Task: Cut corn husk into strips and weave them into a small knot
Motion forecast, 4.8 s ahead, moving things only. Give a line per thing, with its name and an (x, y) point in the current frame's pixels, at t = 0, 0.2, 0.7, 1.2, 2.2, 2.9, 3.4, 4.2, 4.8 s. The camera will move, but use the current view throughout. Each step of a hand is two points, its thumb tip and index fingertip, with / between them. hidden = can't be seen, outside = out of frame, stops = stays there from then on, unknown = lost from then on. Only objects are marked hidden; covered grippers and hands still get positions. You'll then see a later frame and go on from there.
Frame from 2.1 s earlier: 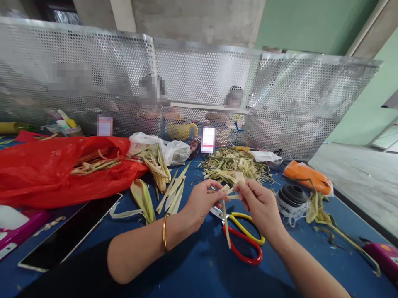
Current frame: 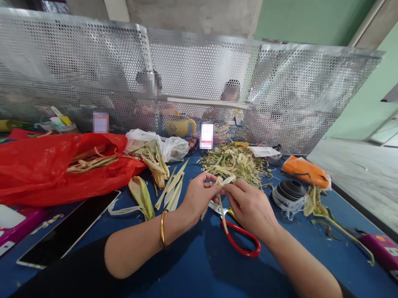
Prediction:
woven corn husk strips: (220, 184) (220, 184) (223, 187) (222, 187) (225, 189) (225, 189) (227, 186) (235, 205) (237, 204)
left hand: (223, 188)/(217, 181) (225, 188)/(219, 181) (224, 192)/(226, 186) (228, 188)/(227, 185) (226, 191)/(225, 186) (222, 194)/(228, 187) (226, 194)/(225, 181) (237, 210)/(236, 218) (239, 208)/(239, 216)
right hand: (229, 191)/(223, 192) (230, 190)/(225, 193) (231, 190)/(228, 196) (230, 190)/(226, 193) (230, 193)/(230, 196) (233, 194)/(235, 200) (228, 188)/(231, 192) (229, 192)/(233, 198) (251, 169)/(253, 176)

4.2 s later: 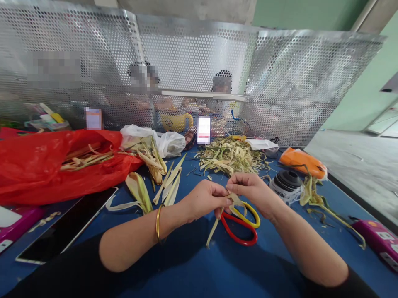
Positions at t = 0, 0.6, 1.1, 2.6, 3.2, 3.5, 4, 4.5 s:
woven corn husk strips: (232, 197) (233, 196) (221, 179) (220, 180) (218, 177) (219, 180) (228, 195) (226, 191)
left hand: (234, 202)/(233, 209) (235, 200)/(235, 208) (228, 181)/(225, 186) (228, 182)/(226, 182) (225, 177)/(222, 176) (224, 178)/(221, 177) (234, 189)/(236, 198) (233, 191)/(231, 199)
right hand: (226, 185)/(230, 190) (247, 161)/(249, 168) (227, 180)/(222, 174) (209, 212)/(207, 209) (221, 185)/(224, 188) (221, 190)/(228, 203) (225, 179)/(229, 189) (228, 179)/(230, 187)

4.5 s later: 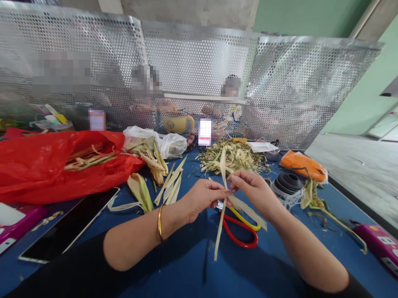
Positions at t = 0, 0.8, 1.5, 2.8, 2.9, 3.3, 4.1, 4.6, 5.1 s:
woven corn husk strips: (227, 193) (223, 187) (220, 185) (230, 185) (230, 183) (228, 187) (222, 185) (222, 180) (221, 180)
left hand: (234, 192)/(232, 201) (229, 183)/(224, 191) (229, 186)/(225, 188) (233, 188)/(233, 189) (234, 190)/(233, 189) (233, 193)/(230, 190) (230, 187)/(226, 187) (227, 179)/(227, 180) (225, 179)/(227, 179)
right hand: (229, 180)/(231, 188) (237, 178)/(234, 179) (218, 201)/(218, 206) (237, 174)/(235, 181) (238, 173)/(235, 181) (236, 175)/(233, 182) (219, 204)/(217, 206) (228, 185)/(230, 191) (228, 185)/(228, 189)

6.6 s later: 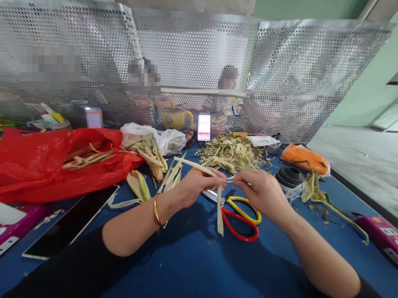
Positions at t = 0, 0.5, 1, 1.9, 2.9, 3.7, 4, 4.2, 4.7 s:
right hand: (236, 181)/(236, 188) (237, 176)/(231, 174) (232, 182)/(230, 190) (224, 186)/(227, 190) (224, 182)/(227, 191) (226, 185)/(227, 194) (228, 183)/(227, 178) (228, 183)/(222, 178) (230, 187)/(222, 177)

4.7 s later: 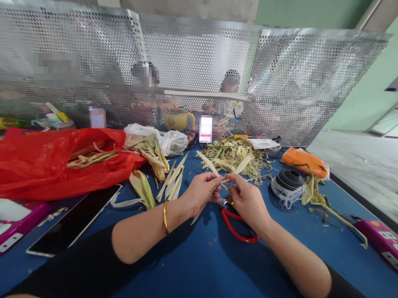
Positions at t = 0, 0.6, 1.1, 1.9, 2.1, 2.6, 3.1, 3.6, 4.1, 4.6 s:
woven corn husk strips: (221, 180) (224, 181) (222, 180) (234, 195) (221, 187) (213, 178) (218, 183) (222, 180) (224, 180) (217, 178)
left hand: (226, 177)/(223, 182) (231, 183)/(227, 184) (227, 181)/(227, 179) (237, 206)/(233, 214) (225, 186)/(227, 188) (216, 173)/(219, 173) (225, 181)/(228, 182) (226, 177)/(226, 181) (232, 187)/(230, 183) (224, 179)/(216, 175)
right hand: (231, 188)/(223, 178) (231, 193)/(223, 177) (224, 191)/(218, 178) (229, 186)/(228, 191) (229, 192)/(226, 194) (219, 196)/(217, 199) (217, 202)/(211, 201) (226, 180)/(229, 188) (228, 183)/(232, 190) (225, 189)/(216, 186)

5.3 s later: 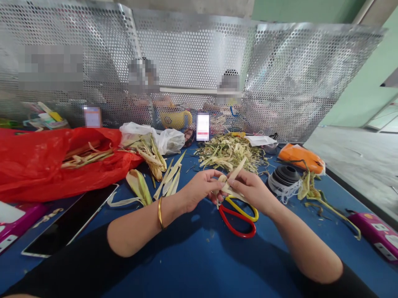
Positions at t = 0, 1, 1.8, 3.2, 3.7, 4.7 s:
right hand: (226, 180)/(227, 184) (233, 184)/(225, 185) (237, 170)/(223, 169) (228, 183)/(228, 189) (227, 182)/(224, 186) (227, 181)/(226, 185)

